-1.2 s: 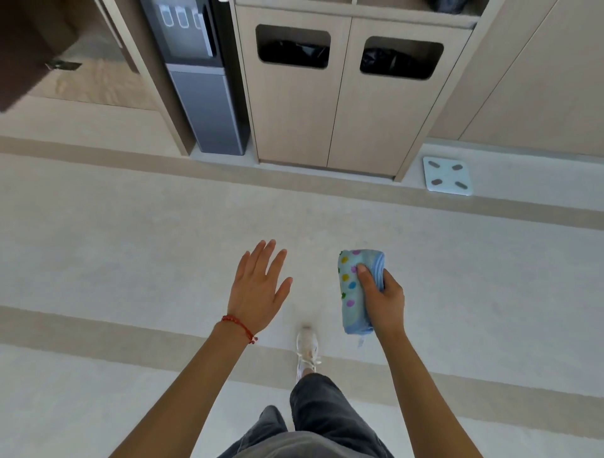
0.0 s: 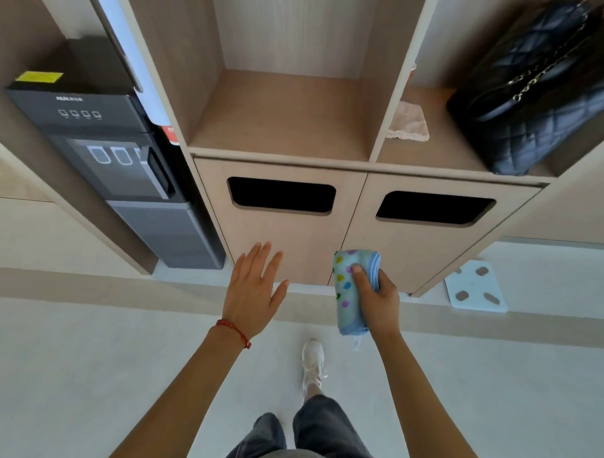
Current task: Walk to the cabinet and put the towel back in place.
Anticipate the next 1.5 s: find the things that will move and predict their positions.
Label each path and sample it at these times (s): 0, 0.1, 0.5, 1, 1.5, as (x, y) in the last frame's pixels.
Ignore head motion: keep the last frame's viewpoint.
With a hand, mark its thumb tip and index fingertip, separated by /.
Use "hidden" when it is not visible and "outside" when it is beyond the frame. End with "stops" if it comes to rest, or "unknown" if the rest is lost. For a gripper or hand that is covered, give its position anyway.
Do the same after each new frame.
folded blue polka-dot towel: (355, 292) (354, 260) (350, 176) (334, 134) (330, 138)
left hand: (288, 271)/(277, 257) (293, 244)/(282, 234) (304, 175)/(295, 167) (297, 137)/(289, 133) (296, 127)/(286, 137)
right hand: (354, 266)/(354, 274) (355, 238)/(353, 246) (351, 154)/(349, 163) (334, 114)/(336, 126) (330, 119)/(344, 131)

